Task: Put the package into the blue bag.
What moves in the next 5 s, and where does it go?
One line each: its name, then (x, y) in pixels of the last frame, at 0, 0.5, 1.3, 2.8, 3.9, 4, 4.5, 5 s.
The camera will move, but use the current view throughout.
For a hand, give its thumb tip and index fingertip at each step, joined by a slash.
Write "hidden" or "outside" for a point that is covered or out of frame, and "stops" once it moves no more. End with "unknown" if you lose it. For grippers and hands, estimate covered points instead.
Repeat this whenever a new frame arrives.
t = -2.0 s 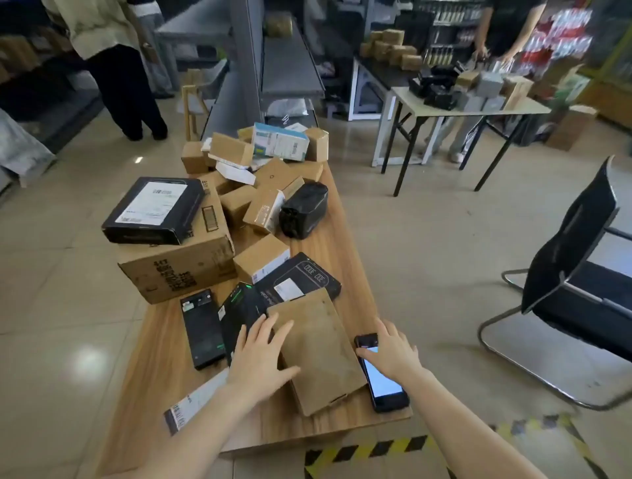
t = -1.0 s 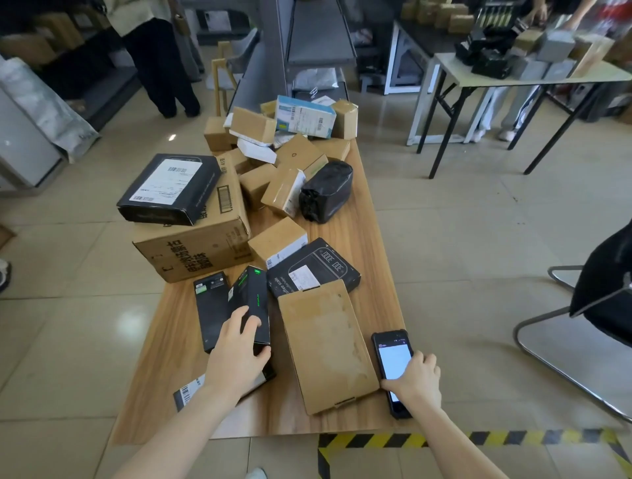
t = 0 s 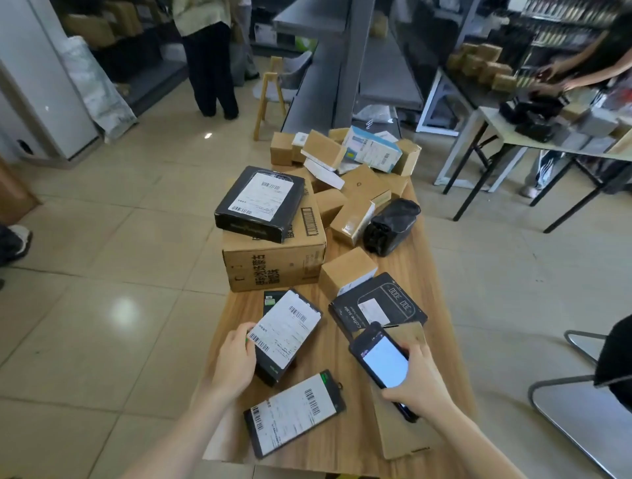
black handheld scanner: (387, 367) (337, 354) (325, 352) outside outside outside outside outside
thick black and green box: (282, 334) (280, 327) (252, 330) outside outside outside outside outside
left hand: (248, 339)/(257, 327) (268, 368)/(253, 317) (208, 355)/(225, 303) unknown
right hand: (381, 393)/(399, 353) (334, 383)/(350, 335) (331, 379)/(332, 323) outside outside outside outside outside

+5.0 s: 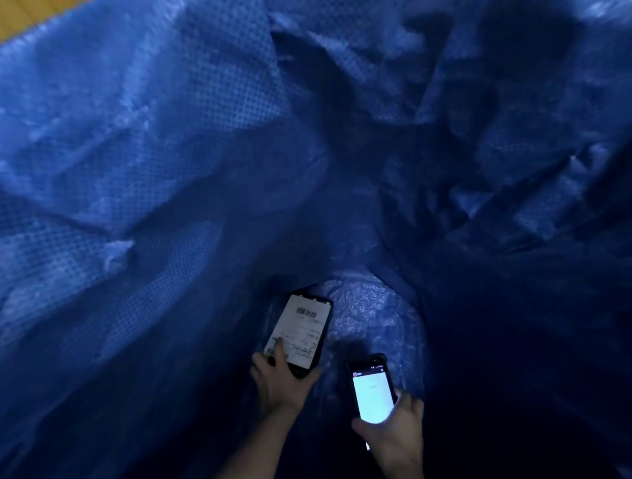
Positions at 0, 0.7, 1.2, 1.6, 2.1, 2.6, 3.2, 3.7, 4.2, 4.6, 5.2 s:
black handheld scanner: (374, 400) hidden hidden hidden hidden hidden hidden hidden hidden hidden outside
thick black and green box: (300, 332) (303, 349) stops
left hand: (322, 368)/(279, 336) outside unknown

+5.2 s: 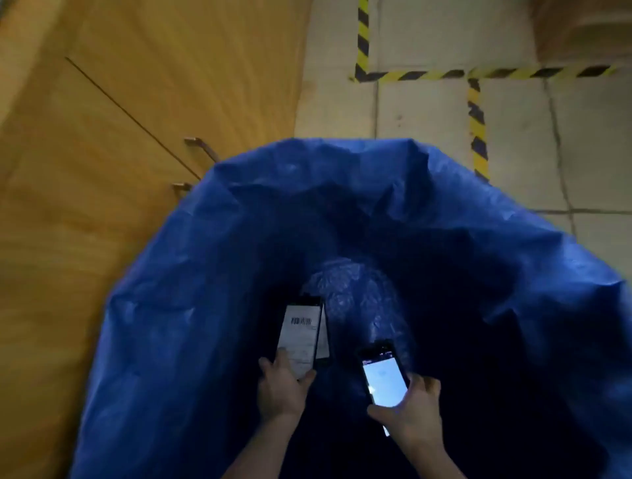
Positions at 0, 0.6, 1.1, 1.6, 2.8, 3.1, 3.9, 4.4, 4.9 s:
black handheld scanner: (386, 385) (384, 386) outside hidden hidden hidden hidden hidden hidden
left hand: (313, 366)/(284, 349) (317, 370)/(297, 347) outside/(385, 437) unknown
right hand: (367, 409)/(400, 377) (366, 409)/(398, 376) outside unknown

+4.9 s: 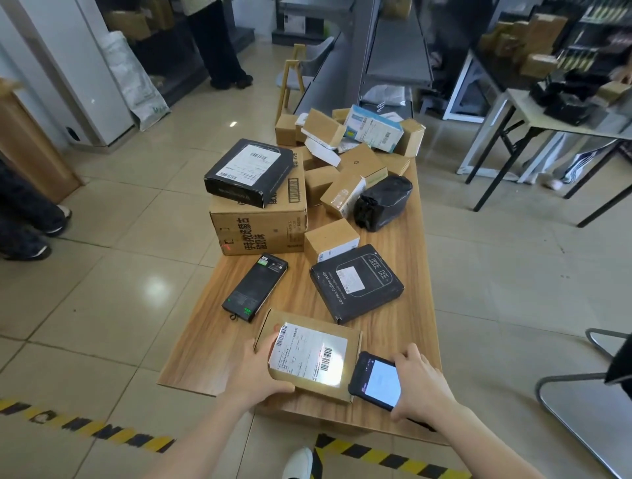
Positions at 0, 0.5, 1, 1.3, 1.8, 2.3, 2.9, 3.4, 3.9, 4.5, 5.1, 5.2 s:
black handheld scanner: (387, 385) (388, 382) (334, 397) (285, 414) outside outside outside outside outside outside outside outside
flat brown cardboard box: (307, 356) (307, 354) (292, 365) (231, 399) outside outside outside outside outside outside outside outside
left hand: (296, 388)/(278, 327) (297, 377)/(280, 324) (282, 396)/(260, 338) (202, 422)/(166, 383) outside outside outside outside outside outside outside outside
right hand: (383, 412)/(390, 357) (379, 408)/(391, 359) (319, 414)/(341, 379) (274, 442)/(292, 386) outside outside outside outside outside outside outside outside

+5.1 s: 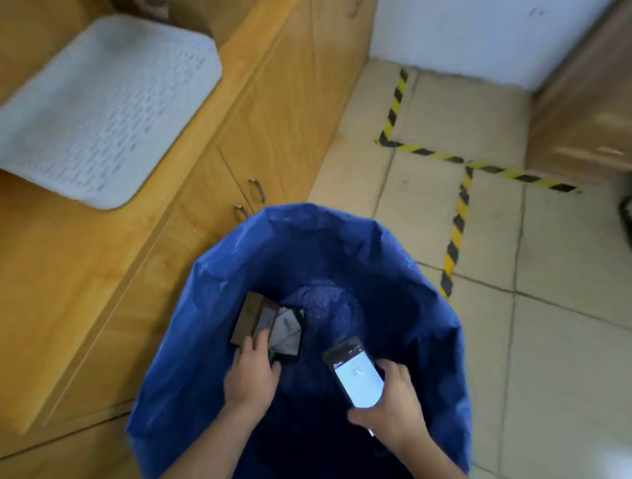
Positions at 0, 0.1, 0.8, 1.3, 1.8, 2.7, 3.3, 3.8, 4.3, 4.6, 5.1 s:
black handheld scanner: (359, 383) (378, 399) hidden hidden hidden hidden hidden hidden hidden hidden hidden
left hand: (278, 359)/(267, 328) (291, 365)/(280, 330) unknown
right hand: (348, 413)/(372, 361) (364, 435)/(392, 372) unknown

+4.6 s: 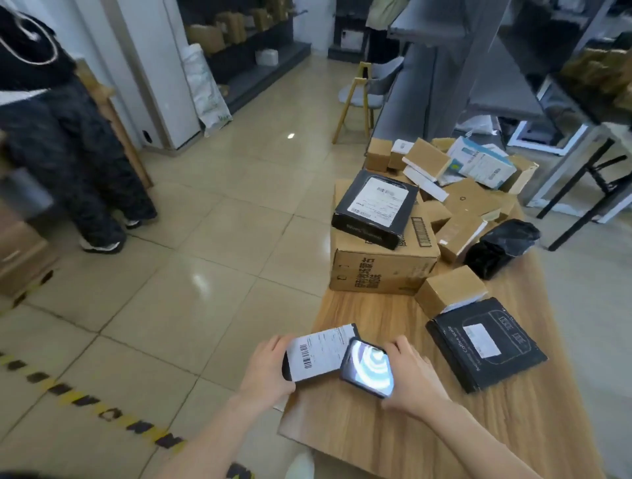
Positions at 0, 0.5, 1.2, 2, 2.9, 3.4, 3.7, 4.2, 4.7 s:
black handheld scanner: (373, 369) outside outside outside outside outside outside outside outside
slim black pack with green stickers: (320, 353) outside outside outside outside outside outside hidden hidden
left hand: (296, 380)/(298, 337) outside outside outside outside outside outside outside outside/(167, 461)
right hand: (376, 399)/(379, 349) outside/(177, 448) outside outside outside outside outside outside outside

